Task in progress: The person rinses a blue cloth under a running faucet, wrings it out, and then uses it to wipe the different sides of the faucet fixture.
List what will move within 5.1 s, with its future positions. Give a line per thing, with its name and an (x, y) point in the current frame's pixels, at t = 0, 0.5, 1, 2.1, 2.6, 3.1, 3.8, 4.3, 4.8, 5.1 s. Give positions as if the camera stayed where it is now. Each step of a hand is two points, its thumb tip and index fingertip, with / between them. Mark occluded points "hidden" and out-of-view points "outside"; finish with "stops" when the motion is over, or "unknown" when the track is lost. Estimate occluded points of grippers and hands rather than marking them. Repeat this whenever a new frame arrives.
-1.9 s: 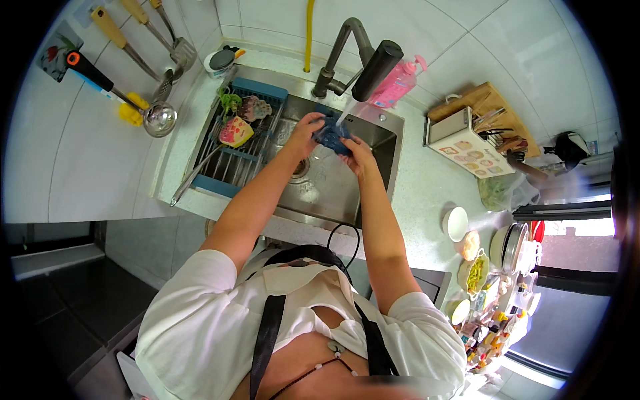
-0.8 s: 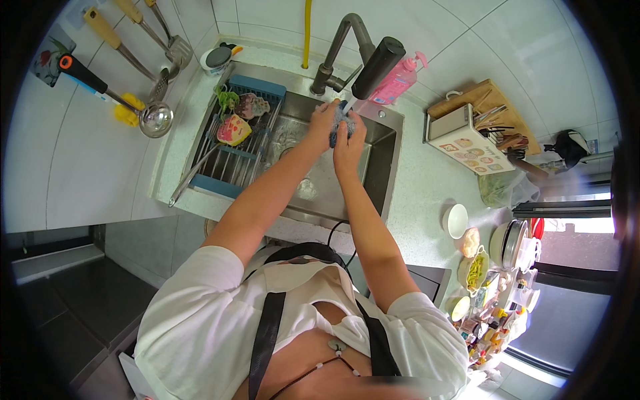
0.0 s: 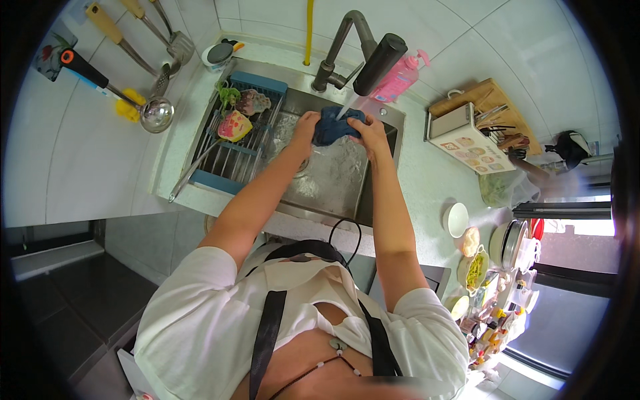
blue cloth: (335, 126) (336, 125) (339, 126) (322, 136) (326, 137) (346, 138) (335, 122) (335, 123) (325, 123) (336, 135)
left hand: (318, 115)/(323, 116) (321, 113)/(331, 115) (331, 98)/(337, 106) (326, 105)/(322, 108) (320, 103)/(312, 105) (314, 122)/(313, 110) (322, 98)/(322, 100) (341, 114)/(339, 109) (315, 95)/(317, 98) (324, 106)/(310, 107)
right hand: (352, 119)/(353, 115) (355, 128)/(353, 113) (347, 117)/(350, 111) (354, 141)/(362, 125) (342, 133)/(345, 129) (369, 117)/(369, 115) (363, 112)/(364, 112) (365, 107)/(368, 99) (334, 139)/(344, 125) (342, 129)/(346, 117)

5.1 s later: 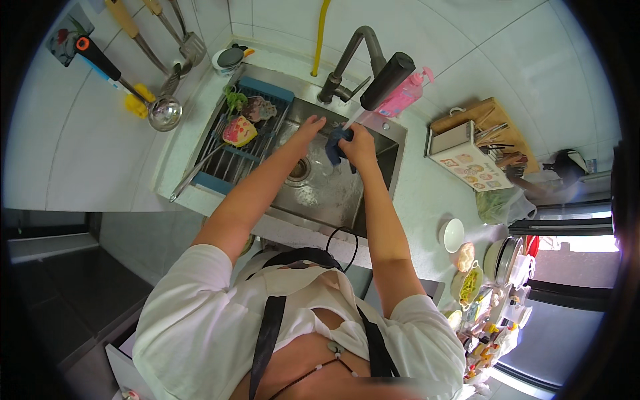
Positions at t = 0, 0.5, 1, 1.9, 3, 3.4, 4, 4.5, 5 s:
blue cloth: (338, 146) (346, 136) (346, 129) (348, 130) (336, 134) (338, 141) (336, 144) (339, 135) (345, 132)
left hand: (327, 117)/(313, 117) (331, 116)/(338, 115) (335, 107)/(338, 113) (343, 110)/(346, 111) (318, 120)/(316, 134) (327, 122)/(334, 129) (337, 109)/(346, 122) (334, 109)/(347, 120) (340, 106)/(339, 116)
right hand: (344, 140)/(348, 129) (355, 137)/(371, 120) (344, 123)/(352, 120) (349, 128)/(361, 116) (348, 137)/(357, 123) (345, 142)/(350, 128) (352, 125)/(341, 121) (351, 121)/(357, 119) (356, 121)/(347, 120)

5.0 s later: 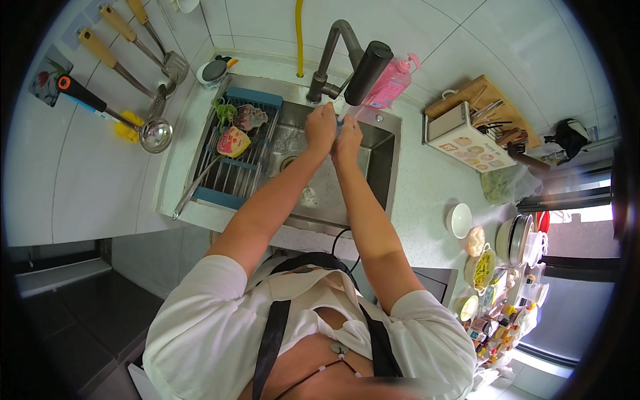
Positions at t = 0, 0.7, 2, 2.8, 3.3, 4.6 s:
left hand: (329, 105)/(330, 115) (327, 110)/(324, 103) (336, 110)/(332, 115) (341, 109)/(344, 114) (331, 102)/(333, 111) (333, 141)/(332, 124)
right hand: (347, 118)/(339, 118) (341, 116)/(339, 117) (346, 114)/(339, 118) (341, 128)/(355, 106) (348, 109)/(344, 115) (345, 115)/(344, 120)

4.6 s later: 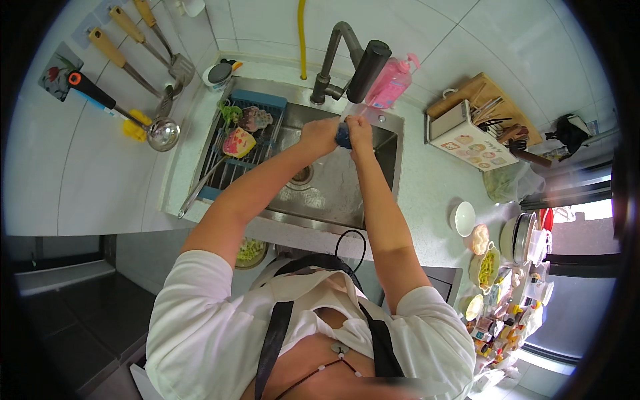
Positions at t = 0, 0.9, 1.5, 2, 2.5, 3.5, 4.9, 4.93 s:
blue cloth: (343, 136) (340, 132) (340, 147) (313, 146) (301, 146) (359, 180) (347, 167) (347, 167)
left hand: (337, 141)/(335, 124) (331, 146)/(331, 137) (326, 144)/(332, 135) (305, 159)/(298, 138) (300, 160)/(294, 153) (361, 193)/(355, 192) (333, 180)/(350, 148) (332, 180)/(349, 149)
right hand: (347, 116)/(347, 120) (350, 136)/(347, 121) (335, 161)/(337, 147) (349, 106)/(352, 96) (346, 105)/(347, 88) (374, 186)/(369, 161) (348, 178)/(352, 165) (347, 178)/(352, 165)

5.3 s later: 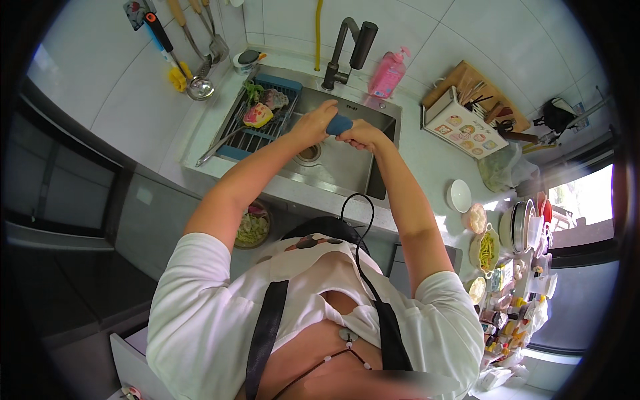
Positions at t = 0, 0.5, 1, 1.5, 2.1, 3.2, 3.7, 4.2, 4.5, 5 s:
blue cloth: (339, 125) (335, 118) (345, 131) (348, 122) (348, 121) (289, 127) (221, 210) (138, 244) (106, 233) (83, 212)
left hand: (331, 129)/(336, 111) (331, 133)/(331, 126) (348, 145)/(345, 143) (340, 128)/(341, 117) (332, 122)/(338, 111) (288, 143)/(279, 127) (221, 216)/(218, 193) (143, 253)/(134, 232) (108, 240)/(104, 222) (85, 222)/(82, 206)
right hand: (338, 140)/(344, 137) (357, 139)/(363, 109) (353, 135)/(347, 105) (353, 129)/(358, 120) (350, 132)/(356, 117) (346, 163)/(350, 152) (278, 234)/(280, 221) (195, 261)/(194, 250) (154, 247)/(156, 236) (106, 223)/(109, 215)

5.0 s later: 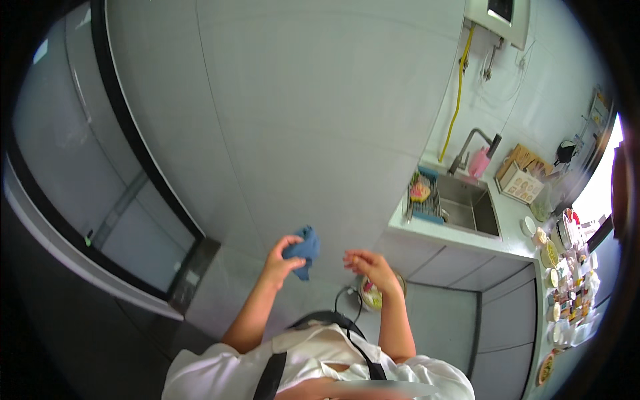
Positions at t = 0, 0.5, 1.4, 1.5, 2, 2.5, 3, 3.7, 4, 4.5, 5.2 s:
blue cloth: (303, 249) (297, 254) (317, 271) (319, 273) (401, 277) (484, 303) (501, 288) (525, 226) (519, 235) (501, 240) (456, 237)
left hand: (304, 262)/(302, 241) (299, 263)/(298, 244) (315, 263)/(316, 261) (316, 263)/(316, 261) (400, 277)/(398, 268) (490, 279)/(489, 282) (518, 268)/(517, 269) (523, 207)/(526, 206) (501, 235)/(504, 234) (480, 241)/(480, 240) (424, 251)/(426, 248)
right hand: (354, 259)/(348, 254) (335, 261)/(329, 258) (348, 279)/(342, 275) (353, 280)/(347, 276) (441, 308)/(434, 301) (500, 336)/(498, 329) (497, 305)/(496, 299) (538, 244)/(540, 243) (522, 260)/(522, 257) (510, 255)/(508, 236) (458, 254)/(450, 241)

